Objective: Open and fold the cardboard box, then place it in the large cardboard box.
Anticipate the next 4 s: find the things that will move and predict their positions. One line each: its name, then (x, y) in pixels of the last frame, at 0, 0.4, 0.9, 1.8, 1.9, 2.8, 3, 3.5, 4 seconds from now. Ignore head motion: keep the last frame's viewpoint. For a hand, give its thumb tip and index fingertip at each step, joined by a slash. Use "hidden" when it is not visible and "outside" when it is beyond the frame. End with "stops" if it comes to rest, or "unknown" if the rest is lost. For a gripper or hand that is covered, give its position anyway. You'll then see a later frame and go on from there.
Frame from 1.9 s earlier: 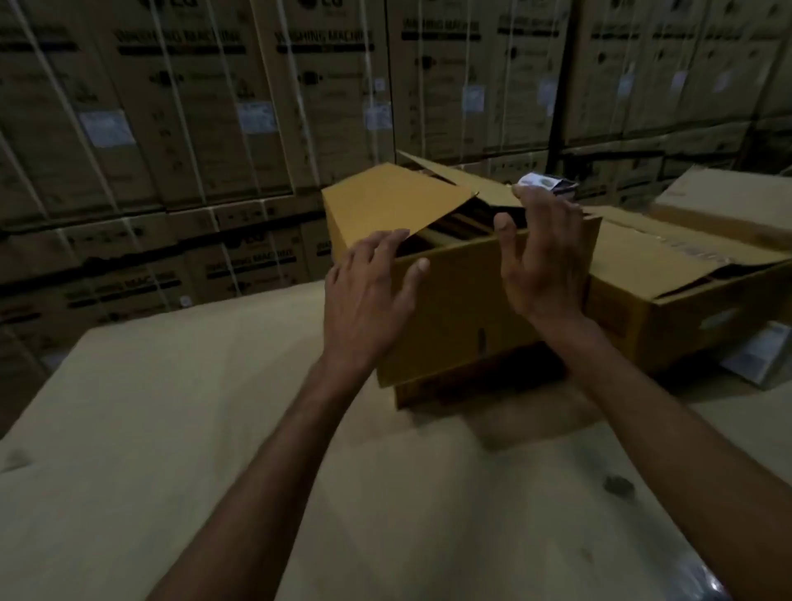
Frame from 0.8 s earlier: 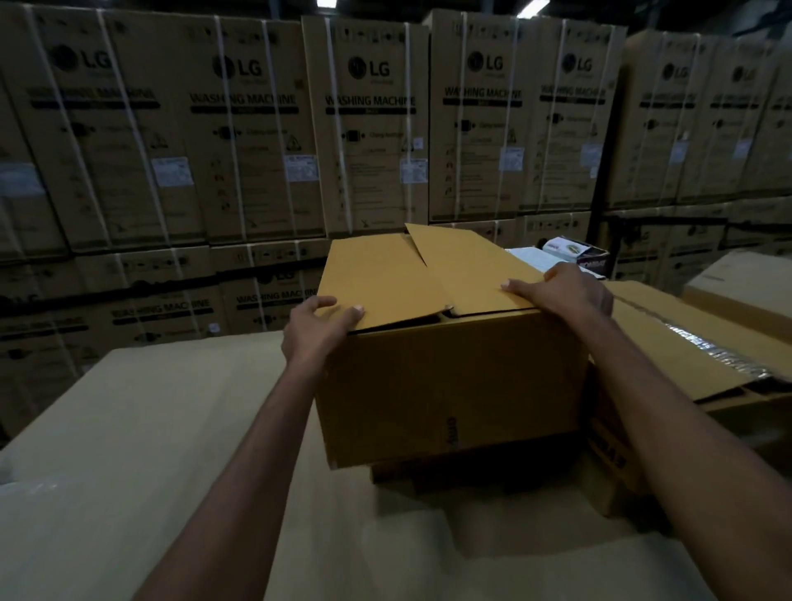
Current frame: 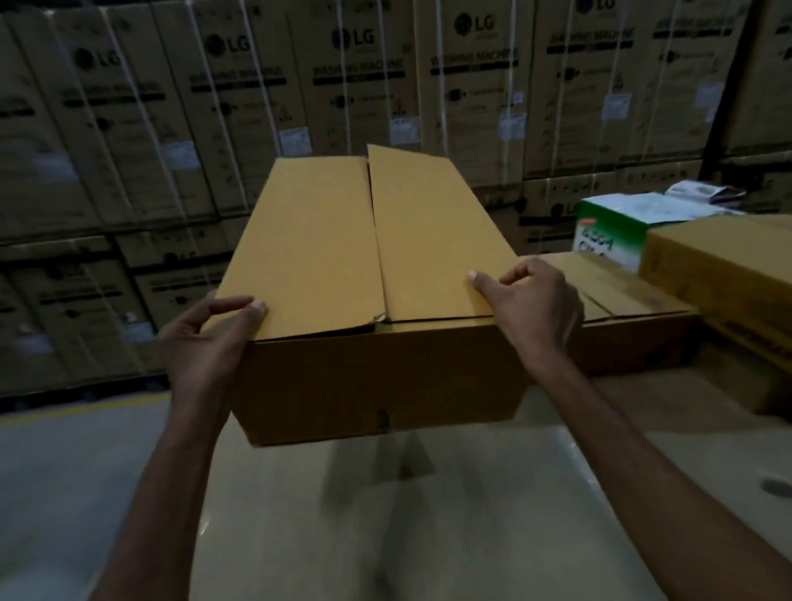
large yellow-brown cardboard box: (377, 301) (306, 411) (314, 425) (294, 416) (302, 409) (313, 414) (312, 419) (336, 413) (314, 399)
left hand: (259, 306)/(249, 303) (179, 421)/(173, 421) (232, 416)/(236, 402) (431, 335)/(452, 337) (465, 358)/(479, 349) (480, 404)/(477, 407) (426, 379)/(428, 370) (242, 336)/(245, 334) (85, 399)/(92, 393)
right hand: (470, 275)/(497, 285) (379, 377)/(414, 394) (325, 413)/(353, 384) (444, 348)/(457, 319) (479, 347)/(512, 311) (504, 423)/(494, 415) (449, 376)/(436, 367) (277, 351)/(255, 351) (160, 391)/(132, 379)

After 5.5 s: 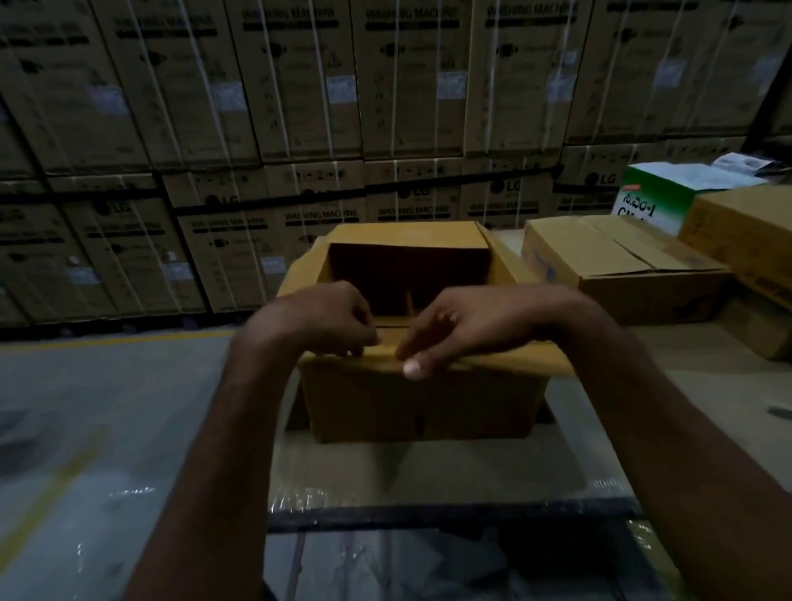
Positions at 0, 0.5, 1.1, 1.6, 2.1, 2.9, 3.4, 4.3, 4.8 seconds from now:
large yellow-brown cardboard box: (415, 328) (418, 355) (408, 334) (404, 314) (411, 346) (413, 363) (400, 364) (390, 334) (390, 334)
left hand: (381, 332)/(375, 341) (405, 381)/(401, 380) (376, 284)/(376, 266) (359, 230)/(355, 206) (354, 238)/(353, 227) (321, 307)/(317, 270) (466, 301)/(461, 279) (615, 279)/(608, 265) (652, 267)/(642, 258)
right hand: (408, 367)/(396, 359) (429, 364)/(422, 358) (422, 281)/(416, 260) (428, 234)/(425, 200) (436, 247)/(429, 225) (495, 300)/(489, 278) (514, 316)/(508, 286) (617, 292)/(612, 279) (677, 268)/(677, 263)

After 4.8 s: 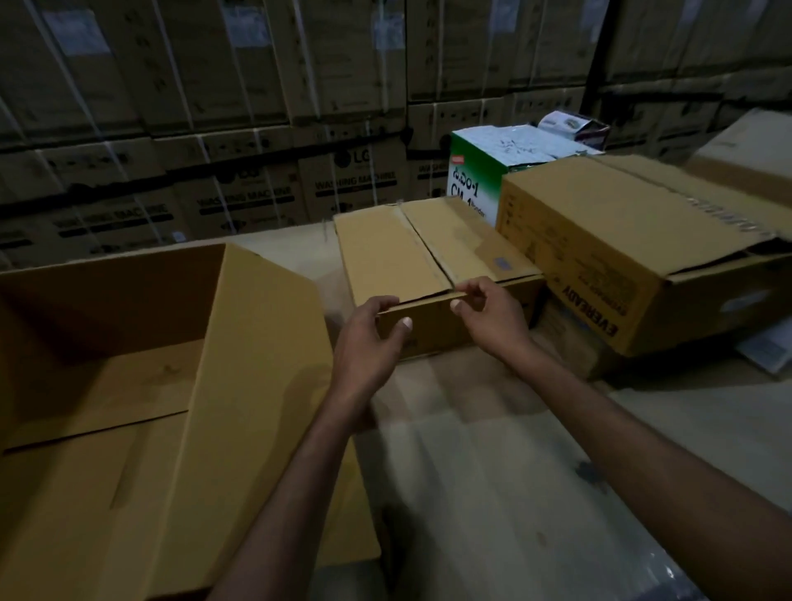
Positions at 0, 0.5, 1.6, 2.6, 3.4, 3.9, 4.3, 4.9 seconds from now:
smaller tan Flipkart cardboard box: (433, 270) (422, 278) (416, 241) (152, 150) (54, 350) (129, 396) (153, 398) (152, 400)
left hand: (406, 316)/(399, 298) (405, 293)/(397, 286) (360, 250)/(331, 248) outside outside outside outside outside
right hand: (455, 299)/(458, 289) (480, 274)/(491, 269) (499, 239)/(522, 251) (270, 187)/(358, 199) outside/(77, 386) (54, 426)/(140, 418) (79, 483)/(171, 424) (19, 567)/(105, 481)

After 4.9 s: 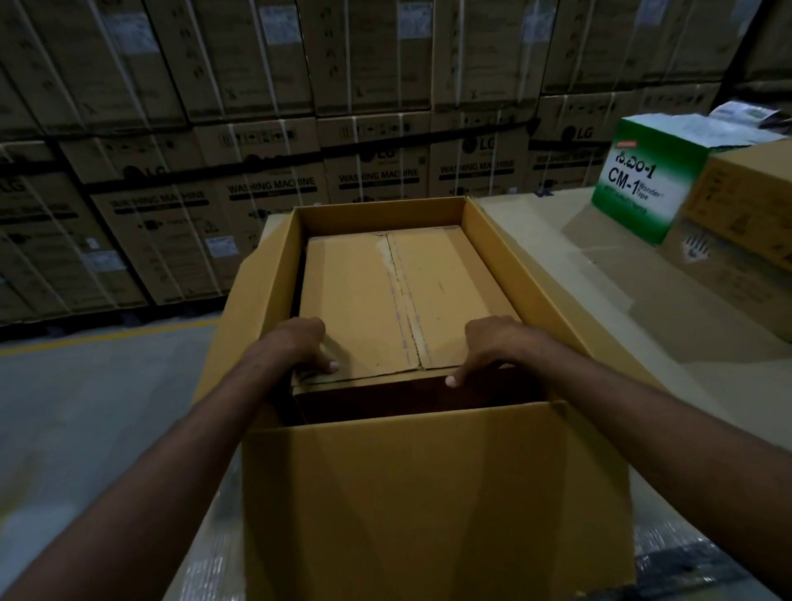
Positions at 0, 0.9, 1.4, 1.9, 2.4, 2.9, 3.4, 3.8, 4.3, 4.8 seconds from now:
smaller tan Flipkart cardboard box: (406, 316) (409, 309) (408, 310) (400, 311) (401, 308) (399, 310) (414, 303) (421, 307) (405, 310) (408, 310)
left hand: (337, 366)/(319, 338) (380, 366)/(363, 324) (366, 375)/(353, 329) (369, 297)/(340, 278) (219, 286)/(207, 263) (369, 309)/(377, 304) (503, 302)/(520, 263) (441, 299)/(441, 271) (423, 330)/(406, 321) (313, 266)/(318, 244)
right hand: (449, 381)/(469, 343) (398, 335)/(408, 319) (387, 333)/(390, 329) (371, 284)/(372, 281) (278, 324)/(241, 295) (414, 337)/(409, 316) (537, 247)/(538, 233) (511, 278)/(510, 263) (411, 306)/(403, 311) (409, 274)/(399, 250)

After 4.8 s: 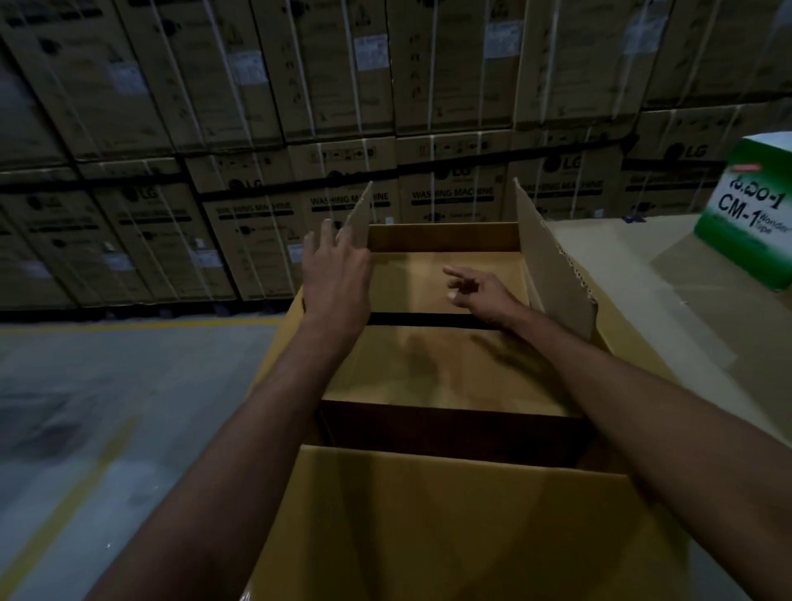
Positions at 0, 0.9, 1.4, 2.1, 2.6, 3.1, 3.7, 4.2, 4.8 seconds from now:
smaller tan Flipkart cardboard box: (445, 341) (453, 332) (440, 358) (444, 357) (450, 365) (450, 365) (444, 333) stops
left hand: (355, 288)/(362, 267) (376, 269)/(361, 286) (357, 412)/(386, 379) (385, 413)/(390, 388) (373, 353)/(388, 336) (379, 395)/(380, 373) (385, 258)/(390, 220) (368, 255)/(366, 222) (370, 258)/(359, 230)
right hand: (454, 302)/(447, 276) (523, 270)/(523, 282) (522, 440)/(501, 416) (524, 442)/(496, 402) (553, 395)/(531, 357) (495, 379)/(472, 336) (501, 226)/(492, 196) (503, 249)/(502, 197) (504, 275)/(500, 228)

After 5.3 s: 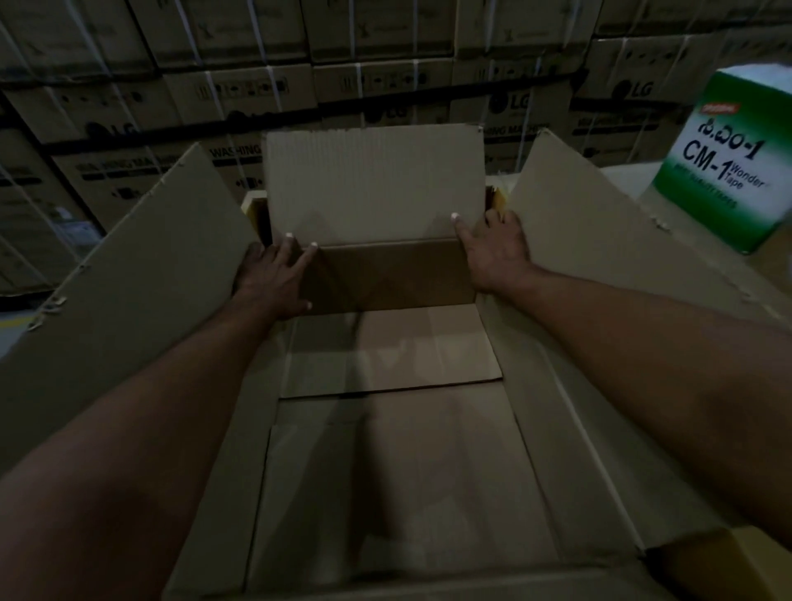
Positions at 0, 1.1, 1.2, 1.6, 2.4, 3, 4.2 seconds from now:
smaller tan Flipkart cardboard box: (394, 384) (364, 553) (372, 552) outside outside outside (386, 481)
left hand: (313, 302)/(310, 239) (66, 293)/(78, 290) (71, 306)/(81, 281) (279, 369)/(255, 314) (98, 395)/(85, 351) (106, 340)/(108, 301) (464, 423)/(443, 361)
right hand: (468, 268)/(460, 211) (664, 321)/(685, 275) (659, 325)/(681, 269) (542, 394)/(552, 326) (713, 368)/(713, 326) (667, 324)/(652, 278) (700, 346)/(727, 311)

